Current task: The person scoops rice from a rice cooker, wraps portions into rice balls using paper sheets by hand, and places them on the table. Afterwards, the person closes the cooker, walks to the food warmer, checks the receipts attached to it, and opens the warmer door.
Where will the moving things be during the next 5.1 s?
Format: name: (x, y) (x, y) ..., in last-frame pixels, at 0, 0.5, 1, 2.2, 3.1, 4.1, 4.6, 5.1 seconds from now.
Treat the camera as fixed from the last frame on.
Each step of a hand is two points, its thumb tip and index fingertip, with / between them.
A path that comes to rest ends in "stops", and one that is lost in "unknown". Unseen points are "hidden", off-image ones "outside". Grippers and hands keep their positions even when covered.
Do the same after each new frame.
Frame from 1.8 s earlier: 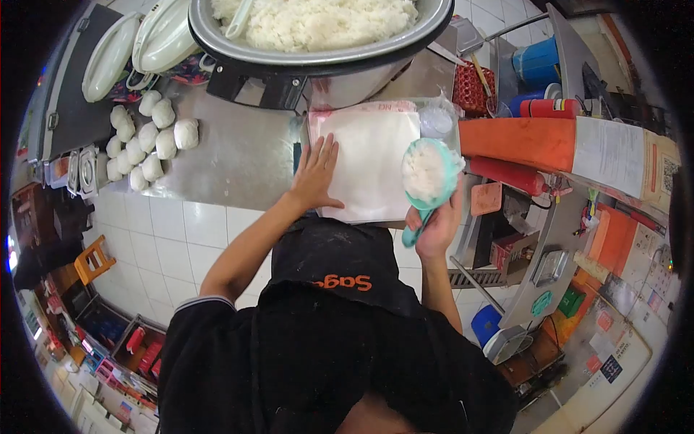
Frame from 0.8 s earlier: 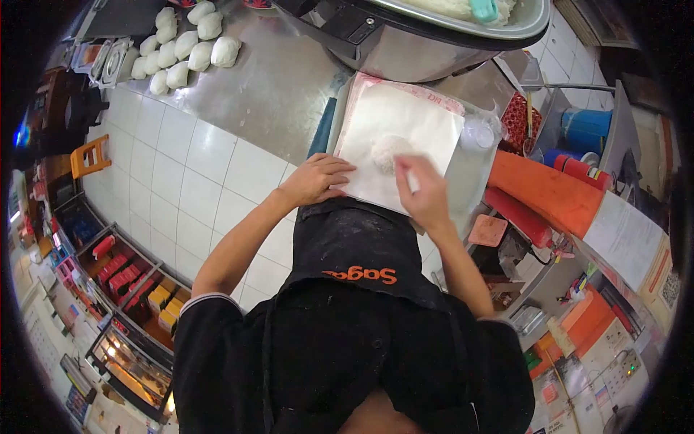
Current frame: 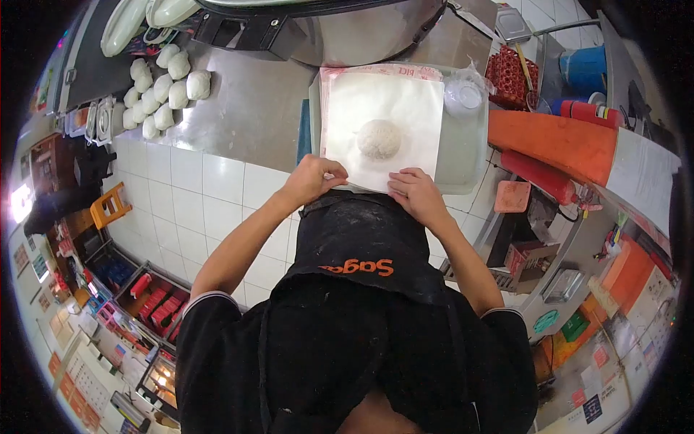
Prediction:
left hand: (344, 178)/(345, 175) (342, 174)/(346, 170) (339, 183)/(353, 176) (337, 182)/(342, 175) (364, 176)/(378, 164) (349, 154)/(366, 145) (350, 123)/(360, 115) (349, 118)/(357, 111)
right hand: (393, 193)/(393, 184) (395, 189)/(393, 181) (401, 186)/(405, 182) (420, 191)/(417, 182) (404, 97)/(413, 84) (430, 173)/(435, 140) (430, 156)/(429, 140) (443, 152)/(436, 130)

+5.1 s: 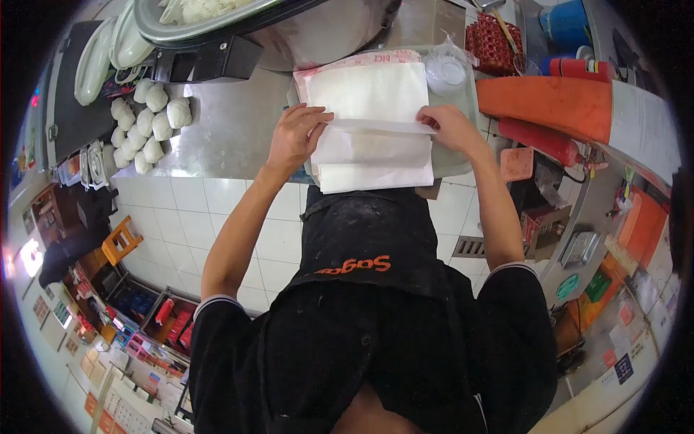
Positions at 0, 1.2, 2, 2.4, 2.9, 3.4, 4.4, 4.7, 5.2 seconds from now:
white paper rice wrapper: (372, 132) (363, 148) (367, 155) (363, 146) (364, 162) (294, 156) (217, 155) (199, 156) (199, 156)
left hand: (324, 125)/(331, 116) (328, 161)/(335, 154) (339, 158)/(341, 156) (342, 149)/(344, 132) (322, 157)/(326, 155) (264, 179)/(257, 153) (92, 54)/(86, 54) outside outside
right hand: (430, 138)/(419, 117) (398, 166)/(396, 156) (386, 154)/(386, 148) (382, 140)/(368, 131) (347, 175)/(331, 147) (263, 185)/(260, 171) outside unknown

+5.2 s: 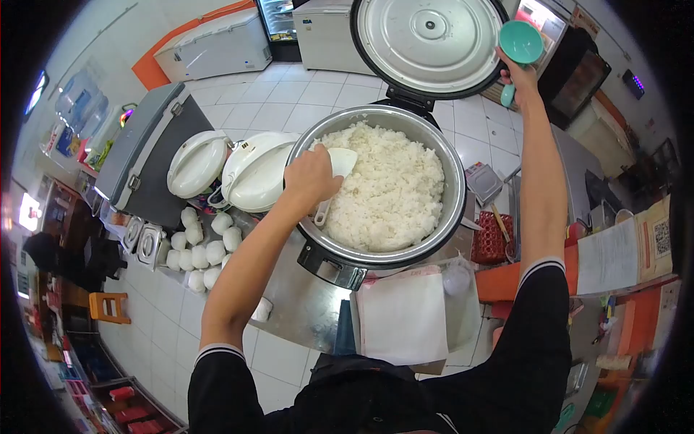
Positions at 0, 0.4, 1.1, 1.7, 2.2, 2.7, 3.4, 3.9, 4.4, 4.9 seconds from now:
teal plastic scoop: (518, 52) (545, 70) (492, 232) (422, 158) (422, 158) (422, 158) (422, 158) (422, 158) hidden hidden
white rice paddle: (335, 174) (329, 164) (251, 140) (349, 157) (349, 157) (349, 157) hidden hidden hidden hidden
rice cooker lid: (429, 29) (426, 44) (373, 166) (373, 166) (373, 166) (373, 166) (373, 166) (373, 166) hidden hidden
small white bowl in clear plastic bag: (458, 278) (458, 278) (458, 278) (458, 278) (458, 278) (458, 278) (460, 273) (395, 316) hidden hidden
left hand: (337, 181)/(319, 160) (328, 171)/(313, 164) (256, 160)/(246, 158) (245, 232)/(233, 209) outside outside (275, 402)/(273, 399) (290, 429)/(291, 427) outside outside
right hand: (498, 50)/(504, 56) (521, 55)/(523, 61) (485, 221)/(489, 203) (476, 191)/(497, 158) (408, 350)/(422, 349) (396, 327)/(403, 324) (448, 278)/(469, 267) (387, 325)/(401, 301) (265, 359)/(259, 356) (195, 363)/(193, 359)

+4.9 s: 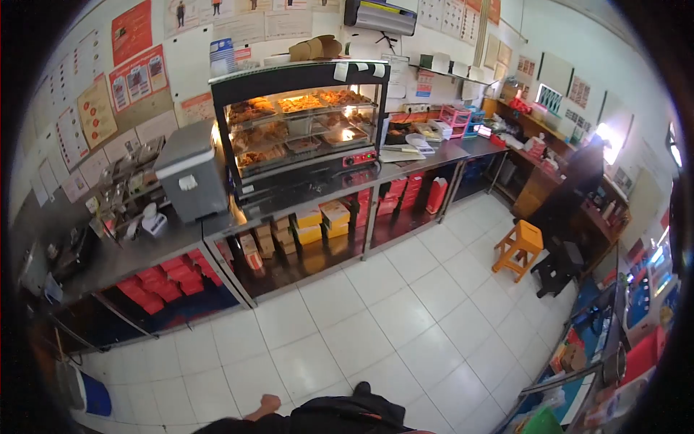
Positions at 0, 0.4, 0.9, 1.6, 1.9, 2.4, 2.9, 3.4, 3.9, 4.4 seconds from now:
long highlighted receipt: (340, 72) (340, 72) (340, 72) (340, 72) (268, 153) (255, 249) (263, 280) (257, 294) (274, 242) (343, 104)
left hand: (278, 402)/(274, 400) (305, 352)/(303, 358) (365, 108)/(362, 103) (375, 68)/(376, 69) (296, 153)/(289, 161) (240, 213)/(229, 224) (294, 295)/(301, 302) (263, 295)/(270, 303) (287, 249)/(288, 250) (346, 110)/(333, 110)
right hand: (422, 422)/(428, 419) (449, 263)/(448, 263) (400, 137)/(399, 144) (384, 77)/(386, 74) (386, 76)/(387, 75) (371, 109)/(373, 110) (299, 189)/(297, 187) (264, 217)/(260, 210) (264, 219)/(259, 214) (348, 107)/(343, 110)

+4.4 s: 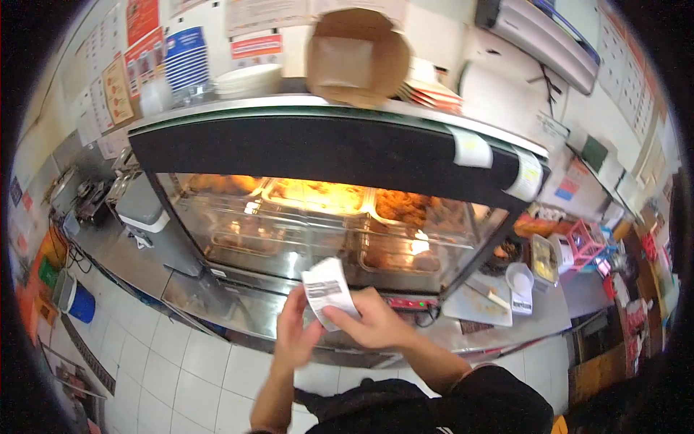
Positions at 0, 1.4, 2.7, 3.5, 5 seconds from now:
long highlighted receipt: (327, 291) (398, 147) (402, 149) (389, 138) (389, 138)
left hand: (322, 318)/(308, 285) (435, 155)/(412, 112) (425, 154)/(407, 116) (372, 279)/(362, 292) (379, 330)/(363, 340)
right hand: (329, 312)/(317, 310) (375, 201)/(361, 203) (378, 212)/(364, 211) (386, 283)/(387, 301) (514, 142)/(512, 130)

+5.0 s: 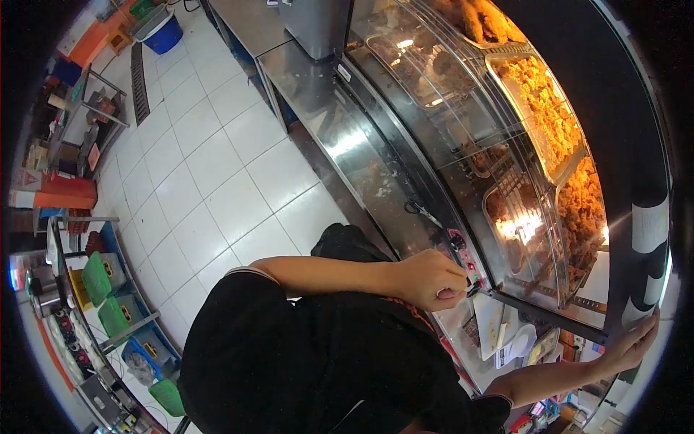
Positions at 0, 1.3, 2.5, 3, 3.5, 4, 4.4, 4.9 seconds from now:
food warmer sliding glass door: (445, 87) (506, 191) (496, 135) stops
left hand: (462, 296)/(443, 290) (460, 204)/(459, 163) (388, 194)/(394, 184) (389, 197)/(393, 185) (383, 204)/(387, 191) (375, 197)/(376, 186) (363, 165)/(367, 168) (522, 221)/(503, 231)
right hand: (652, 321)/(656, 309) (368, 77)/(374, 70) (389, 55)/(403, 50) (376, 61)/(393, 52) (365, 54)/(388, 48) (350, 88)/(376, 67) (380, 170)/(372, 163) (410, 266)/(405, 270)

